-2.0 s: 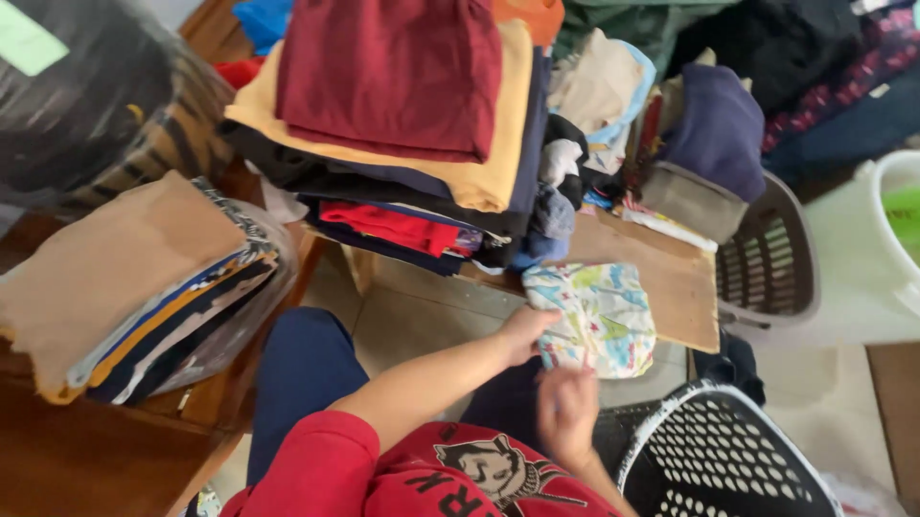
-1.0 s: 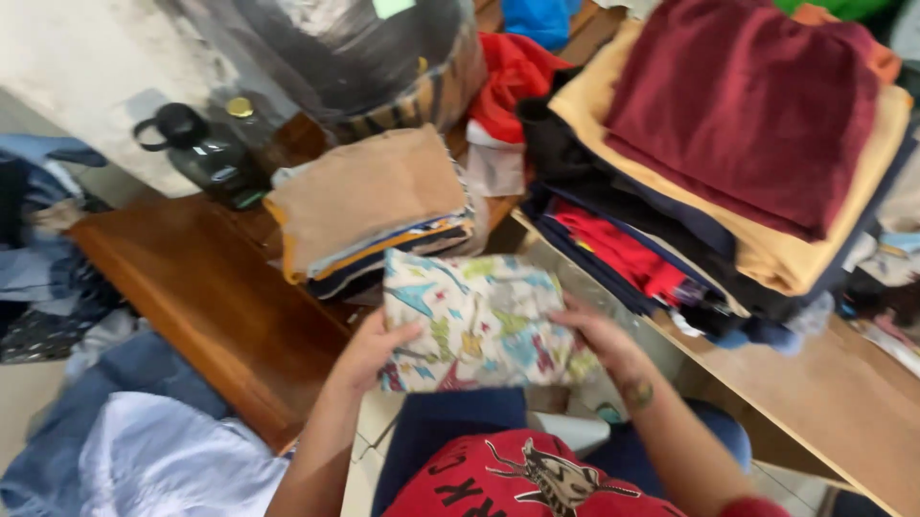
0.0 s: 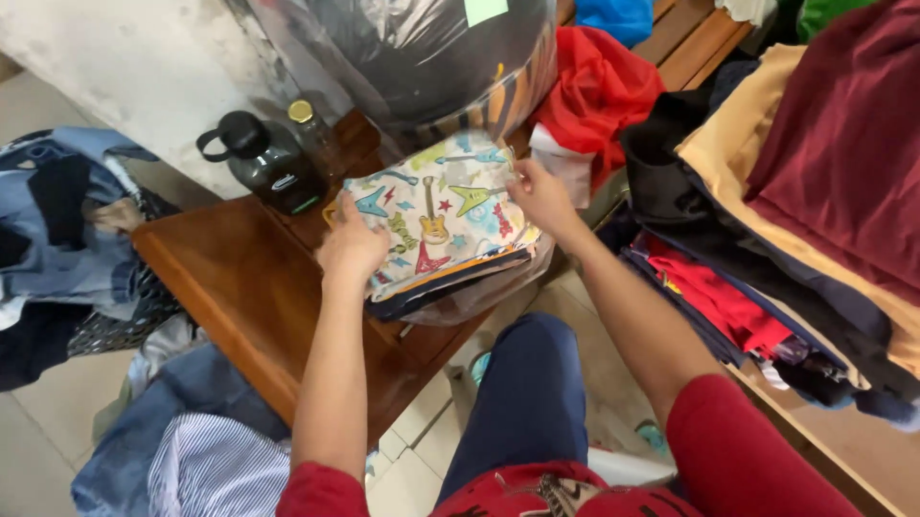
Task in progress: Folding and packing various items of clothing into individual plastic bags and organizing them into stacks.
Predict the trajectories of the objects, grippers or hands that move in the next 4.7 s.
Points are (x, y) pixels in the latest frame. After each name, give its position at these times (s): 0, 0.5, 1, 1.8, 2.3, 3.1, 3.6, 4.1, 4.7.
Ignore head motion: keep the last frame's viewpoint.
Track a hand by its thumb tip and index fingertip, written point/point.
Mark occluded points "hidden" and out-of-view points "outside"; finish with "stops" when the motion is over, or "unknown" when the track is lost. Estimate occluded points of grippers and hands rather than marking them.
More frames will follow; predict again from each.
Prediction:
folded white guitar-print garment: (434, 210) (446, 208) (442, 238) stops
translucent plastic bag: (460, 280) (460, 280) (472, 256) (473, 254) (482, 243) (459, 240) (458, 263) (434, 249) (476, 265)
left hand: (384, 227)/(346, 195) (489, 192)/(472, 162) (495, 200)/(477, 168) (492, 193)/(473, 165) (494, 201)/(469, 190) (387, 345)/(356, 329) (404, 330)/(401, 330) (286, 225)/(292, 216) (392, 331)/(360, 292)
right hand: (506, 186)/(512, 167) (537, 221)/(543, 219) (528, 175)/(539, 166) (546, 244)/(558, 228) (565, 222)/(565, 198) (419, 233)/(415, 193) (421, 264)/(413, 208) (434, 289)/(418, 224) (427, 274)/(423, 216)

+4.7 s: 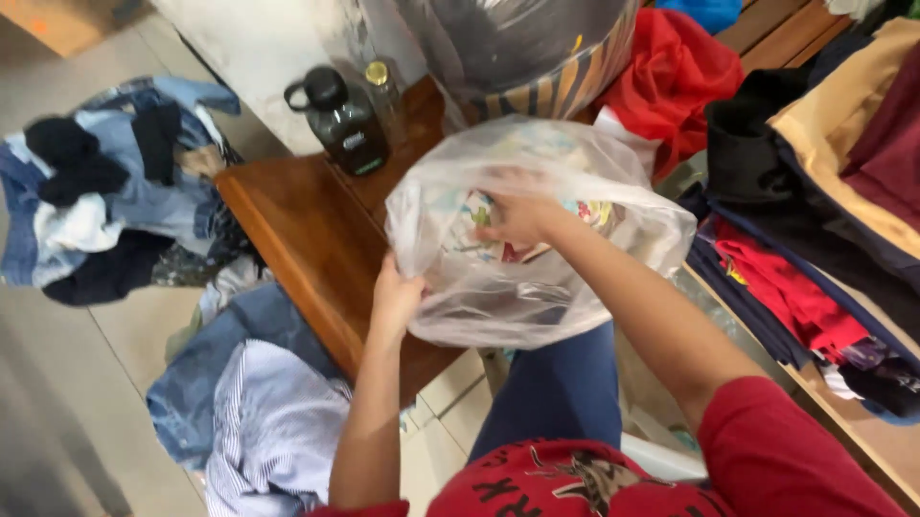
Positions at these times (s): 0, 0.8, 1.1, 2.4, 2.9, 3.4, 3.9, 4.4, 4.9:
translucent plastic bag: (517, 237) (488, 230) (477, 281) (510, 213) (502, 212) (491, 202) (505, 197) (494, 211) (496, 238)
left hand: (432, 289)/(405, 251) (345, 229)/(346, 231) (334, 331)/(355, 313) (386, 268)/(391, 230) (407, 225)/(411, 200) (361, 199)/(366, 178) (362, 191)/(346, 141) (469, 116)/(475, 110) (415, 268)/(391, 260)
right hand: (471, 236)/(472, 181) (487, 232)/(479, 176) (550, 295)/(538, 267) (557, 132)/(584, 91) (519, 134)/(520, 113) (560, 128)/(565, 89) (521, 141)/(523, 128) (537, 129)/(522, 110) (562, 165)/(592, 134)

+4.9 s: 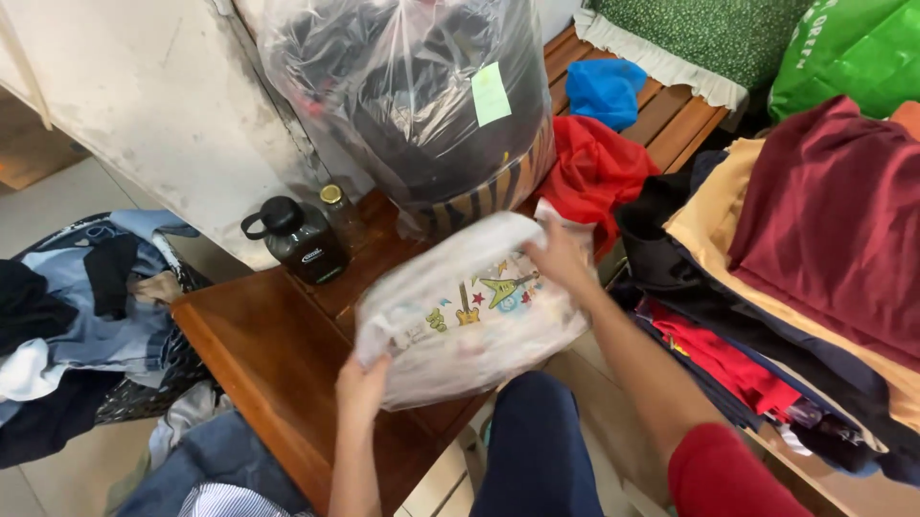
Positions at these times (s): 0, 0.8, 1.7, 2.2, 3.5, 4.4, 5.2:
translucent plastic bag: (467, 316) (446, 280) (462, 307) (467, 298) (460, 323) (437, 305) (437, 305)
left hand: (391, 355)/(366, 348) (338, 325)/(337, 320) (388, 275)/(393, 230) (406, 234)/(410, 219) (426, 330)/(414, 340) (455, 283)/(435, 275) (504, 277)/(479, 268)
right hand: (521, 243)/(544, 213) (549, 185)/(532, 183) (505, 244)/(476, 218) (475, 234)/(467, 218) (515, 365)/(510, 355) (458, 286)/(462, 266) outside

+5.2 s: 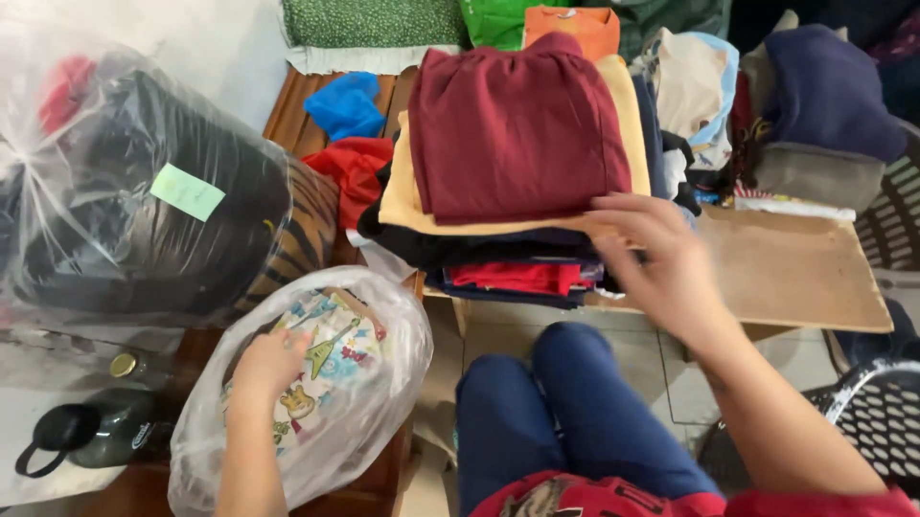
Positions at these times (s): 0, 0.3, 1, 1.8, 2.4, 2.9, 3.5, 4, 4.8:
translucent plastic bag: (302, 391) (302, 391) (302, 391) (302, 391) (302, 391) (302, 391) (302, 391) (277, 392) (243, 427)
folded maroon shorts: (515, 132) (515, 132) (487, 136) (500, 120) (374, 416) (269, 400) (240, 398) (268, 389) (263, 379)
left hand: (313, 339)/(295, 343) (382, 280)/(374, 280) (484, 211)/(540, 225) (447, 145)/(428, 126) (311, 492)/(294, 454) (238, 468)/(207, 446) (210, 399)/(175, 385) (167, 412)/(159, 391) (247, 379)/(228, 365)
right hand: (597, 244)/(587, 218) (617, 162)/(624, 127) (556, 134)/(554, 118) (560, 104)/(556, 91) (388, 376)/(368, 335) (288, 356)/(295, 333) (244, 365)/(213, 349) (262, 423)/(238, 386) (262, 380)/(252, 356)

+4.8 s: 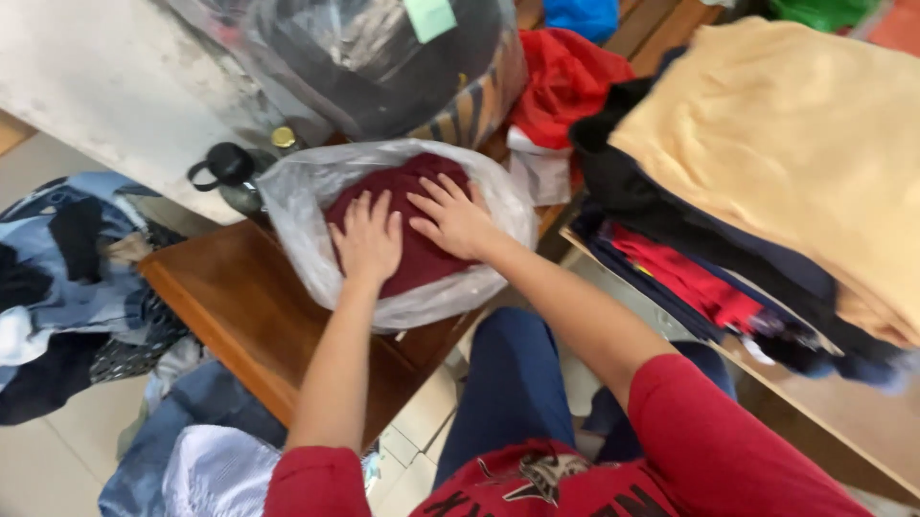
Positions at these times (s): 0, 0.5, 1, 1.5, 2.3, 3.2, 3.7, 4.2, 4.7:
folded maroon shorts: (410, 223) (429, 283) stops
folded pale yellow garment: (783, 158) (783, 158) (781, 143) (774, 145) (807, 137) (382, 236) (385, 224) (381, 227) (390, 226)
left hand: (398, 215)/(387, 194) (413, 221)/(399, 194) (765, 284)/(803, 295) (635, 106)/(652, 96) (712, 31)/(686, 23) (268, 287)/(259, 257) (304, 260)/(279, 229) (383, 221)/(376, 201) (388, 226)/(382, 200)
right hand: (414, 223)/(412, 198) (805, 281)/(811, 262) outside outside/(919, 221) outside (500, 214)/(492, 182) (474, 192)/(475, 176) (388, 221)/(384, 200) (396, 226)/(391, 196)

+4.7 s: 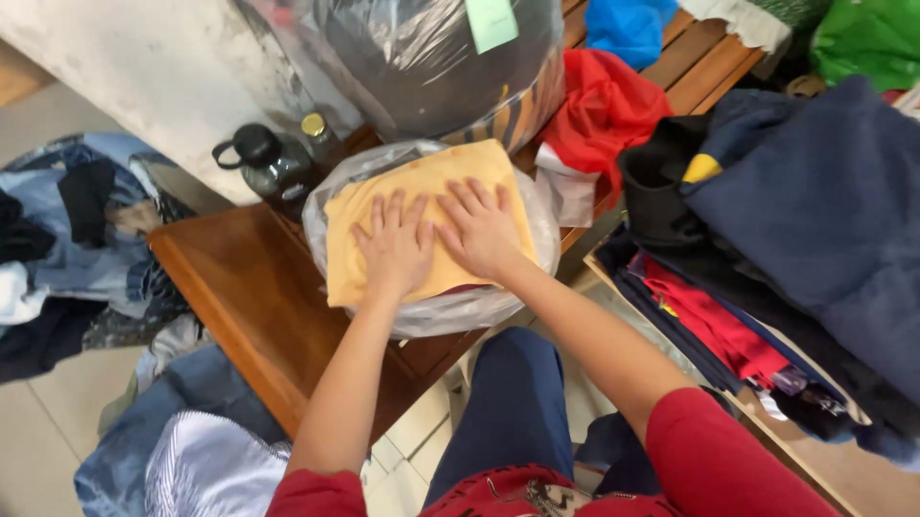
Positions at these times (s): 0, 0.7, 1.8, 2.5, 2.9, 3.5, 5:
translucent plastic bag: (431, 241) (433, 230) (447, 249) (451, 249) (433, 247) stops
left hand: (428, 226)/(424, 199) (463, 214)/(450, 182) (462, 211)/(448, 187) (527, 347)/(506, 286) (346, 332)/(344, 324) (397, 187)/(383, 192) (559, 250)/(560, 231)
right hand: (439, 227)/(436, 196) (522, 142)/(522, 133) (539, 261)/(551, 268) (443, 245)/(446, 224) (440, 262)/(436, 219) (453, 251)/(457, 205) (821, 331)/(849, 296)

